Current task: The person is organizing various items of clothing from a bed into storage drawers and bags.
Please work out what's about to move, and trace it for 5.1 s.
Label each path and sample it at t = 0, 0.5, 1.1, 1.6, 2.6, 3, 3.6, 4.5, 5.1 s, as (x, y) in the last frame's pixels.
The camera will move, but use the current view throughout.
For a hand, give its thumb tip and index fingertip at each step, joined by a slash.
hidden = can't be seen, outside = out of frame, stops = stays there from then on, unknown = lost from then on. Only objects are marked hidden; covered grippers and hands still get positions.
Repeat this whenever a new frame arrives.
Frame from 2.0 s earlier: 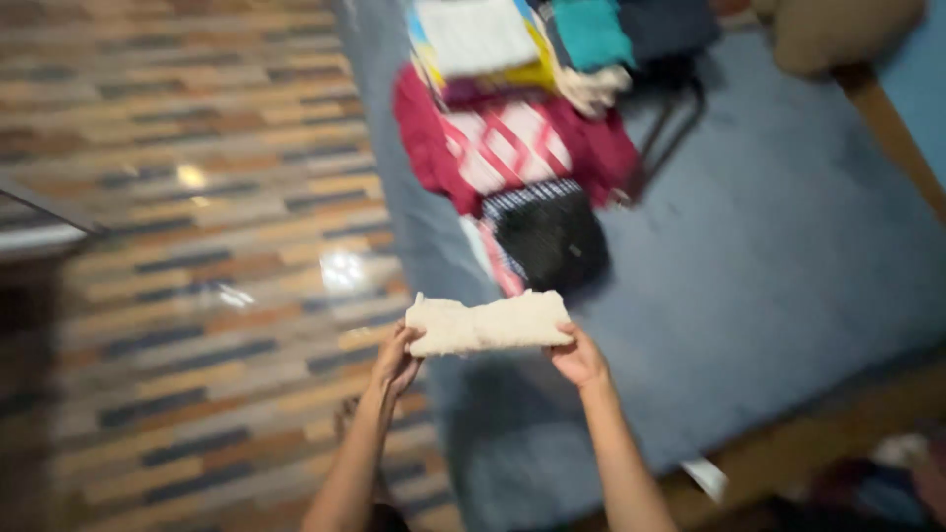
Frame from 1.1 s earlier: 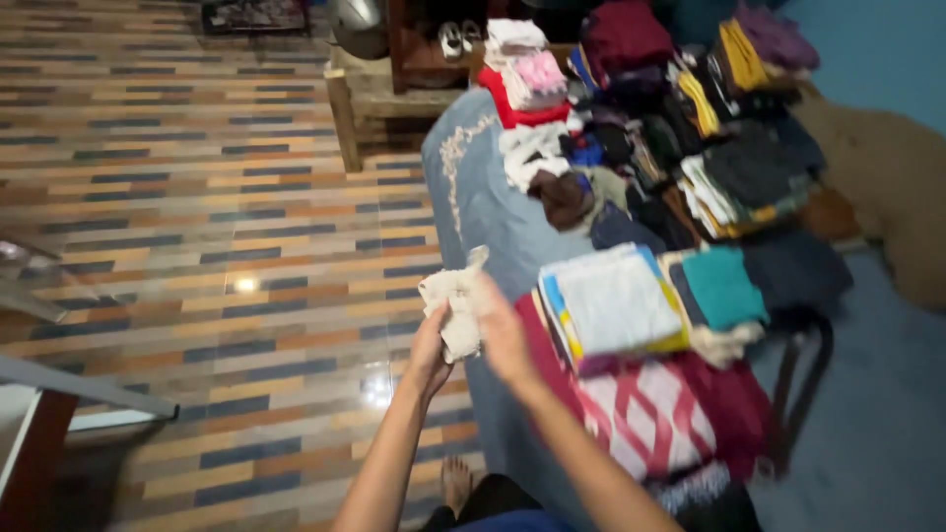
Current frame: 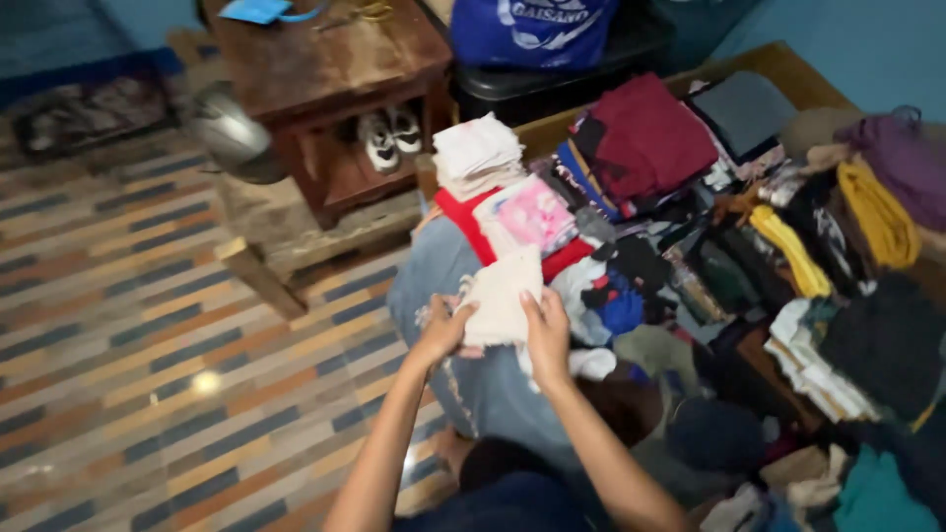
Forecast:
cream folded towel: (503, 297) (474, 102) (500, 104) (528, 152) (513, 141) stops
white sock: (588, 364) (588, 364) (588, 364) (588, 364) (582, 375) (614, 362) (632, 348) (649, 336) (634, 330)
left hand: (477, 311)/(462, 304) (452, 151)/(452, 154) (477, 155)/(475, 141) (500, 199)/(514, 178) (538, 383)/(542, 381) (579, 367)/(583, 381) (576, 321)/(578, 344) (619, 356)/(618, 358) (618, 346)/(622, 334)
right hand: (526, 304)/(522, 298) (499, 152)/(508, 147) (507, 181)/(532, 167) (498, 235)/(521, 214) (560, 392)/(574, 399) (604, 404)/(603, 402) (644, 425)/(646, 421) (618, 368)/(621, 370) (583, 373)/(585, 375)

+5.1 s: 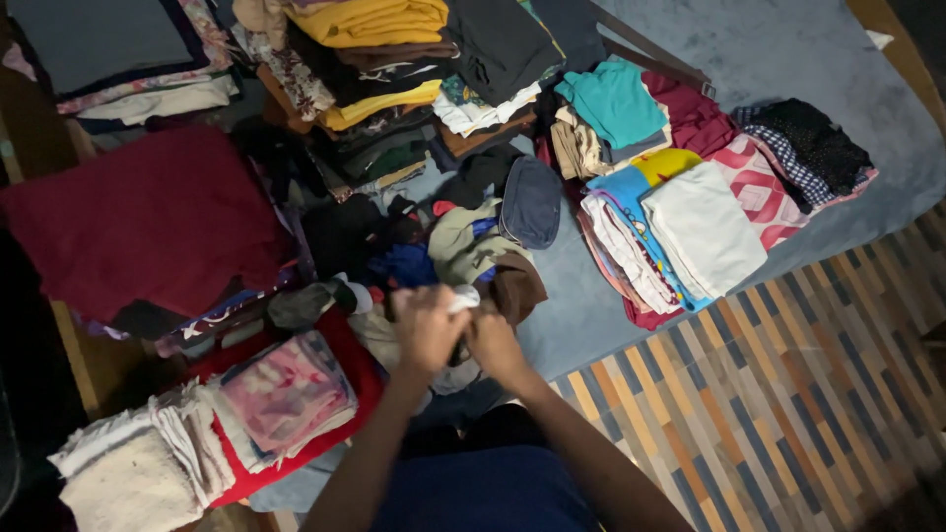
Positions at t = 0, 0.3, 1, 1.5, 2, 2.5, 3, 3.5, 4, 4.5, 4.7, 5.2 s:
white sock: (463, 300) (472, 314) (485, 299) (471, 299) (465, 304) (470, 311) (415, 334) (266, 278) (420, 310) (460, 300) (398, 356) (398, 356)
olive green cloth: (467, 242) (467, 242) (467, 242) (467, 242) (467, 242) (467, 242) (467, 242) (467, 242) (467, 242) (467, 242) (477, 187) (477, 211)
left hand: (466, 307)/(450, 298) (479, 334)/(468, 327) (482, 332)/(488, 331) (472, 316)/(474, 323) (441, 268)/(448, 277) (449, 285)/(445, 280) (351, 267)/(342, 267) (242, 266)/(231, 266) (427, 295)/(412, 291) (453, 269)/(446, 259) (474, 261)/(467, 247) (480, 264)/(484, 255)
right hand: (468, 324)/(467, 319) (475, 323)/(468, 315) (462, 283)/(456, 278) (459, 298)/(452, 267) (463, 293)/(453, 267) (468, 305)/(456, 287) (446, 338)/(434, 337) (502, 308)/(479, 293) (477, 278)/(459, 252) (507, 256)/(504, 216) (514, 246)/(513, 233) (519, 275)/(507, 272)

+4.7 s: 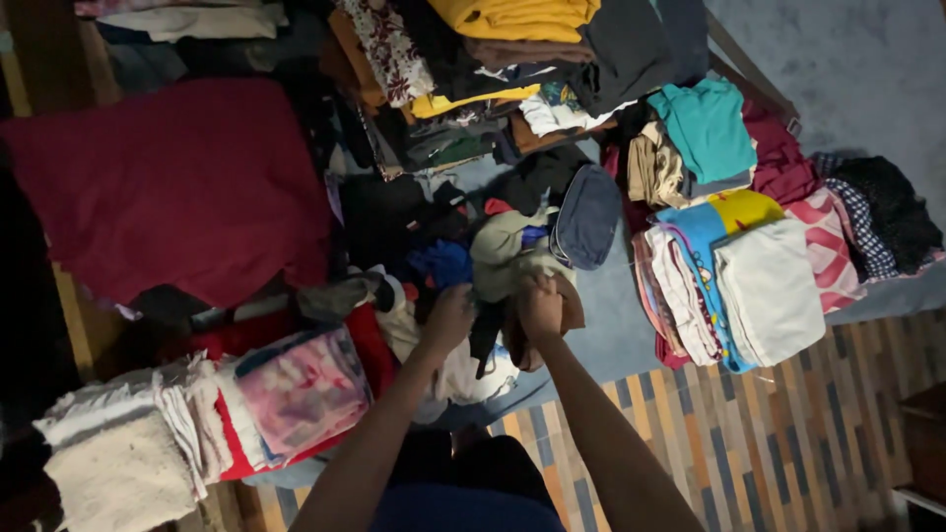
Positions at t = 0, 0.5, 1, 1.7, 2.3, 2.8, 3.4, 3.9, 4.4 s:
olive green cloth: (513, 256) (507, 293) (463, 332) (465, 347) stops
black sock: (538, 176) (538, 176) (538, 176) (538, 176) (538, 176) (518, 261) (600, 301) (502, 308) (395, 321)
black sock: hidden hidden hidden hidden hidden hidden (476, 291) (440, 216) (297, 259)
black sock with red toe: (497, 207) (497, 207) (416, 249) (428, 356) (442, 353) (439, 347) (417, 340) (389, 332) (389, 332)
left hand: (473, 306)/(468, 284) (480, 311)/(486, 299) (481, 348)/(482, 341) (405, 320)/(413, 318) (427, 337)/(427, 333) (446, 315)/(412, 295) (469, 279)/(463, 256) (445, 254)/(426, 215) (320, 297)/(337, 297)
right hand: (520, 294)/(522, 279) (523, 341)/(510, 333) (425, 279)/(419, 216) (461, 277)/(464, 262) (479, 250)/(502, 199) (529, 266)/(515, 250) (623, 298)/(591, 280) (532, 296)/(491, 273) (389, 323)/(407, 306)

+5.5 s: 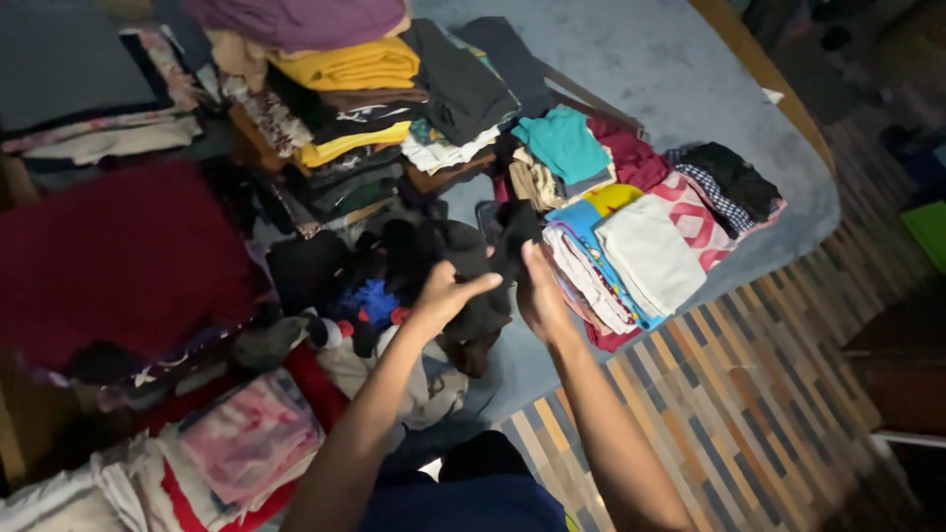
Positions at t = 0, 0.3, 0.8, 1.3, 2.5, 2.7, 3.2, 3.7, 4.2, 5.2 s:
black sock: (513, 239) (531, 263) (547, 236) (498, 268) (458, 247) (429, 260) (414, 260) (417, 245) (426, 254) (430, 288)
black sock: (471, 281) (449, 309) (455, 271) (458, 253) (434, 264) (418, 273) (405, 278) (409, 263) (416, 271) (424, 303)
left hand: (493, 279)/(491, 250) (466, 267)/(471, 251) (434, 226)/(479, 193) (445, 194)/(463, 197) (438, 246)/(431, 251) (420, 251)/(412, 252) (400, 251)/(373, 220) (401, 250)/(368, 220) (405, 238)/(395, 232) (407, 246)/(406, 236)
right hand: (519, 248)/(508, 221) (557, 226)/(565, 206) (567, 204)/(559, 194) (481, 269)/(489, 278) (478, 236)/(488, 190) (450, 255)/(443, 214) (429, 217)/(419, 215) (432, 240)/(425, 226) (463, 265)/(420, 230) (420, 261)/(417, 256)

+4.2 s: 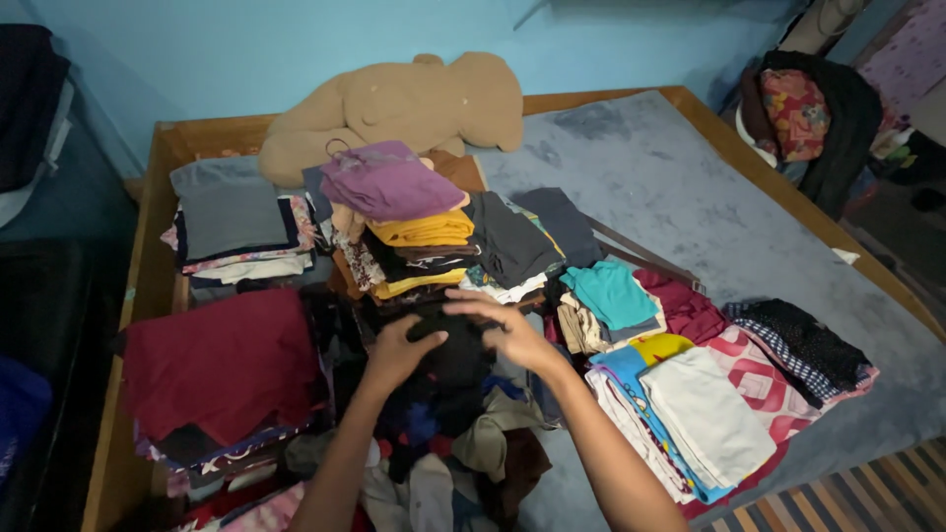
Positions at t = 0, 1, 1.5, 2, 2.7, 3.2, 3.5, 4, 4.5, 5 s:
black sock: (455, 343) (461, 384) (461, 379) (463, 384) (465, 382) (482, 384) (481, 388) (521, 366) (491, 377) (488, 360)
black sock: (446, 358) (455, 398) (452, 399) (454, 402) (456, 397) (482, 385) (496, 378) (521, 366) (491, 377) (483, 356)
left hand: (444, 335)/(438, 332) (448, 347)/(450, 341) (439, 351)/(440, 349) (453, 359)/(457, 365) (448, 355)/(446, 356) (489, 384)/(488, 382) (490, 387)/(485, 387) (531, 413)/(524, 417) (488, 377)/(479, 381) (495, 391)/(495, 397)
right hand: (480, 350)/(448, 317) (455, 358)/(456, 357) (463, 359)/(464, 363) (456, 377)/(457, 372) (470, 361)/(471, 356) (475, 413)/(471, 404) (475, 420)/(471, 414) (478, 359)/(475, 356) (472, 374)/(466, 361) (478, 366)/(471, 353)

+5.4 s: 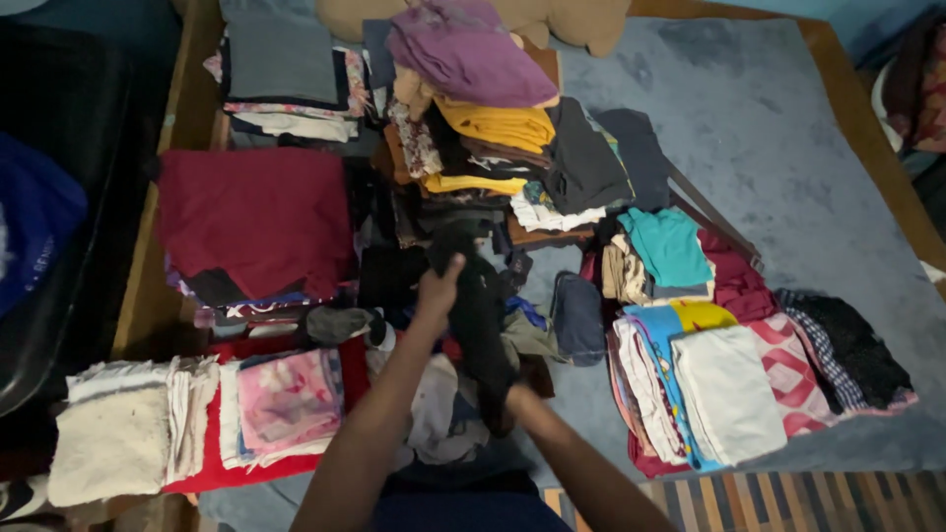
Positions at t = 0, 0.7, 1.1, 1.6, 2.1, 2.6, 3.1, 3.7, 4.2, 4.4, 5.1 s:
black sock: (477, 318) (475, 279) (381, 322) (253, 412) (251, 419) (251, 398) stops
black sock: (470, 296) (475, 279) (381, 322) (253, 412) (251, 419) (251, 398) stops
black sock with red toe: hidden hidden hidden hidden hidden hidden hidden hidden (429, 357) (433, 362) (471, 362)
black sock with pale patch: hidden hidden hidden hidden hidden (422, 324) (422, 324) (400, 323) (365, 417) (381, 406) (446, 373)
dark ankle sock: hidden hidden hidden (402, 361) (402, 361) (469, 353) (462, 408) (406, 404) (366, 421) (397, 428) (435, 413)
left hand: (466, 258)/(455, 262) (457, 272)/(465, 278) (387, 288)/(393, 276) (315, 393)/(305, 377) (294, 434)/(247, 421) (492, 380)/(463, 375) (475, 424)/(475, 419) (429, 438)/(403, 415) (381, 420)/(403, 402) (401, 412)/(412, 410) (478, 395)/(455, 372)
right hand: (454, 334)/(449, 318) (496, 280)/(495, 268) (429, 291)/(423, 282) (359, 386)/(357, 364) (361, 412)/(360, 382) (518, 438)/(520, 409) (483, 390)/(491, 391) (423, 359)/(413, 333) (421, 421)/(411, 416) (448, 373)/(437, 367) (523, 325)/(530, 321)

